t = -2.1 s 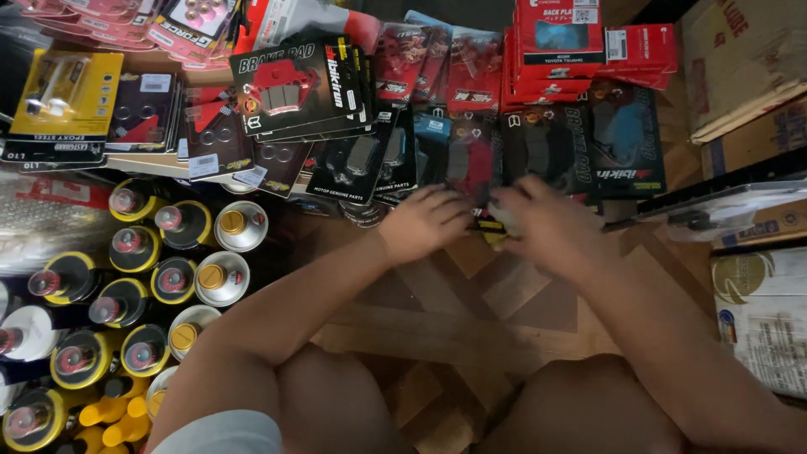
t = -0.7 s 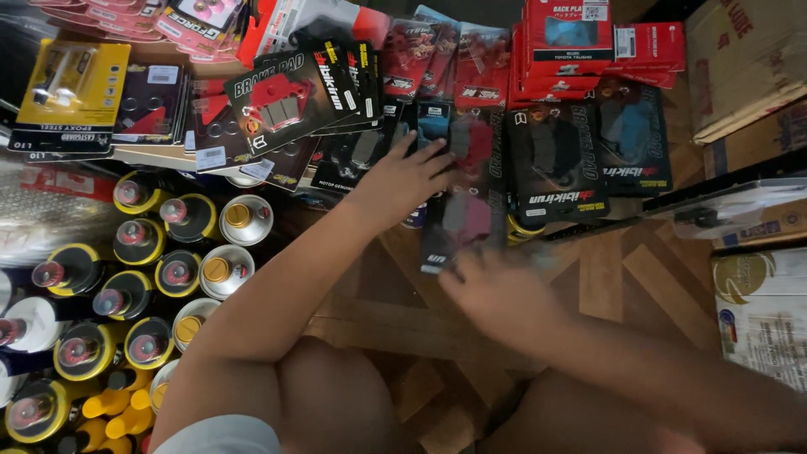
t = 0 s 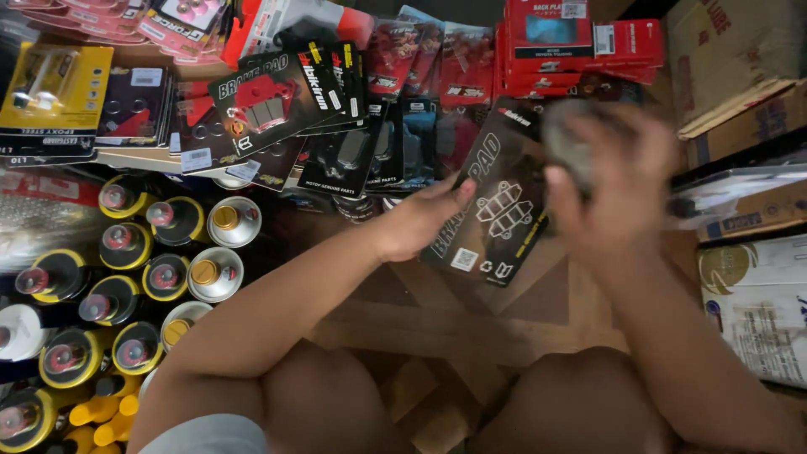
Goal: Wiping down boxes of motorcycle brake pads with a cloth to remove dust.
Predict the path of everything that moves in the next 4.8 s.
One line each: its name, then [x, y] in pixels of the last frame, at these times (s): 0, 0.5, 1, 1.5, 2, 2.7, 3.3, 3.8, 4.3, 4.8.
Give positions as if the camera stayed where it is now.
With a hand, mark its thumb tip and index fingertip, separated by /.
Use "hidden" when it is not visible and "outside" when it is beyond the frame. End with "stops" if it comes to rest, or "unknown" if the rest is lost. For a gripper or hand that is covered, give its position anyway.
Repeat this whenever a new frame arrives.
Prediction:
grey cloth: [570, 141] [482, 190] [450, 212] [501, 238] [526, 204] [454, 243] [476, 260] [482, 264] [519, 280] [544, 289]
black pack of red brake pads: [494, 195] [494, 171] [449, 132] [471, 133] [494, 205] [373, 84] [284, 84] [293, 93] [281, 96] [281, 96]
left hand: [468, 185]/[486, 177] [407, 163]/[448, 161] [428, 128]/[426, 138] [473, 161]/[419, 118] [491, 223]/[497, 173] [380, 123]/[330, 56] [243, 93]/[250, 43] [268, 78]/[285, 60] [440, 202]/[459, 189] [455, 202]/[467, 193]
right hand: [554, 166]/[575, 115] [471, 216]/[461, 190] [443, 244]/[425, 225] [494, 195]/[532, 141] [526, 146]/[525, 123] [453, 234]/[432, 217] [467, 242]/[451, 219] [470, 243]/[455, 225] [500, 241]/[504, 216] [518, 248]/[503, 214]

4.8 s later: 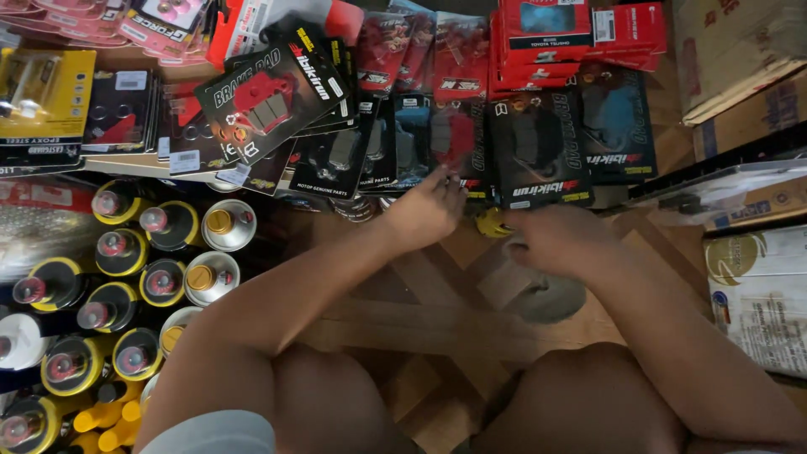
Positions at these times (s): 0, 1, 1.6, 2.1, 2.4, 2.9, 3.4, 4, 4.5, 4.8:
grey cloth: [545, 288] [538, 272] [541, 277] [582, 170] [446, 223] [528, 228] [461, 225] [477, 215] [548, 244] [574, 301]
black pack of red brake pads: [459, 145] [461, 218] [499, 253] [475, 193] [493, 164] [496, 128] [470, 167] [510, 200] [465, 180] [492, 225]
left hand: [452, 200]/[464, 190] [468, 278]/[467, 281] [470, 244]/[479, 245] [437, 191]/[452, 168] [432, 168]/[437, 141] [393, 130]/[393, 109] [408, 135]/[461, 137] [486, 261]/[479, 240] [449, 197]/[452, 174] [483, 227]/[477, 218]
right hand: [517, 247]/[501, 211] [513, 243]/[504, 210] [523, 260]/[502, 214] [612, 174]/[657, 125] [454, 258]/[446, 215] [654, 130]/[581, 100] [481, 258]/[464, 233] [480, 221]/[468, 205] [545, 206]/[546, 158] [543, 267]/[512, 242]

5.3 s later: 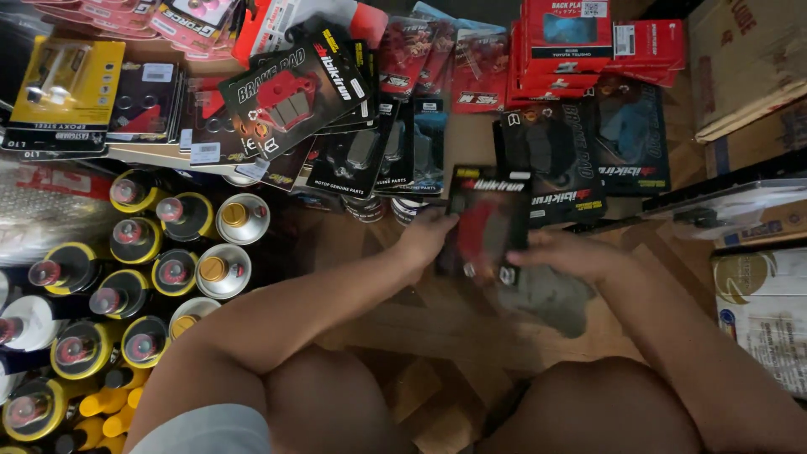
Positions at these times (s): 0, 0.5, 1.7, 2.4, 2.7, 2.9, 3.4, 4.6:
grey cloth: [549, 296] [521, 285] [506, 268] [520, 288] [509, 283] [508, 288] [502, 279] [493, 276]
black pack of red brake pads: [291, 93] [291, 93] [291, 93] [291, 93] [296, 91] [295, 95] [303, 107] [339, 76]
black pack of red brake pads: [485, 224] [469, 203] [469, 162] stops
left hand: [457, 213]/[454, 218] [435, 213]/[424, 219] [438, 201]/[427, 201] [316, 136]/[349, 107] [285, 115]/[285, 47] [286, 118]/[282, 47] [295, 126]/[270, 73] [322, 119]/[328, 52]
right hand: [508, 258]/[509, 249] [495, 237]/[505, 218] [476, 224]/[481, 184] [492, 241]/[501, 211] [485, 253]/[492, 226] [479, 259]/[480, 232] [472, 258]/[471, 235] [471, 258]/[461, 235]

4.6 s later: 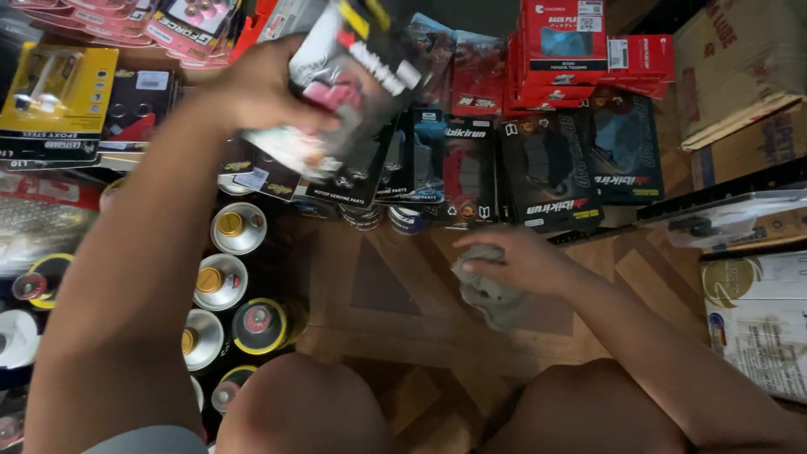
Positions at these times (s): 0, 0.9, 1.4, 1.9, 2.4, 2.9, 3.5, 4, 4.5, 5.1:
grey cloth: [492, 288] [531, 266] [511, 270] [519, 267] [514, 278] [508, 268] [504, 270] [508, 266] [509, 270] [499, 266]
black pack of red brake pads: [340, 91] [481, 163] [466, 165] [474, 161] [471, 158] [468, 160] [462, 169] [460, 169] [462, 174] [460, 166]
narrow black and blue brake pad pack: [427, 153] [427, 153] [427, 153] [427, 153] [427, 153] [427, 153] [407, 158] [403, 158] [404, 169] [397, 167]
left hand: [321, 131]/[326, 65] [471, 167]/[429, 131] [454, 165]/[417, 127] [462, 171]/[434, 123] [476, 166]/[439, 122] [472, 168]/[439, 119] [413, 164]/[423, 146] [433, 201]/[431, 149] [399, 213]/[428, 169] [377, 165]/[391, 128]
right hand: [470, 269]/[459, 247] [514, 209]/[518, 196] [491, 217]/[509, 183] [485, 225]/[513, 187] [490, 224]/[507, 170] [474, 234]/[485, 173] [482, 233]/[495, 177] [481, 236]/[483, 179] [487, 234]/[474, 177] [475, 224]/[476, 169]

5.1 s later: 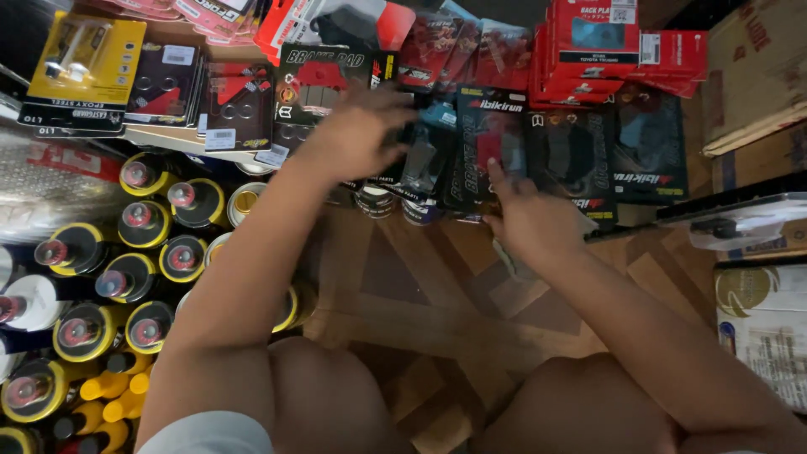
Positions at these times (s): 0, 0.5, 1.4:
grey cloth: [514, 259] [545, 304] [565, 198]
black pack of red brake pads: [333, 86] [337, 95] [470, 151]
left hand: [397, 151]/[413, 114] [376, 143]/[369, 111] [510, 210]/[519, 199]
right hand: [491, 216]/[496, 160] [499, 259]/[502, 228] [552, 189]/[545, 169]

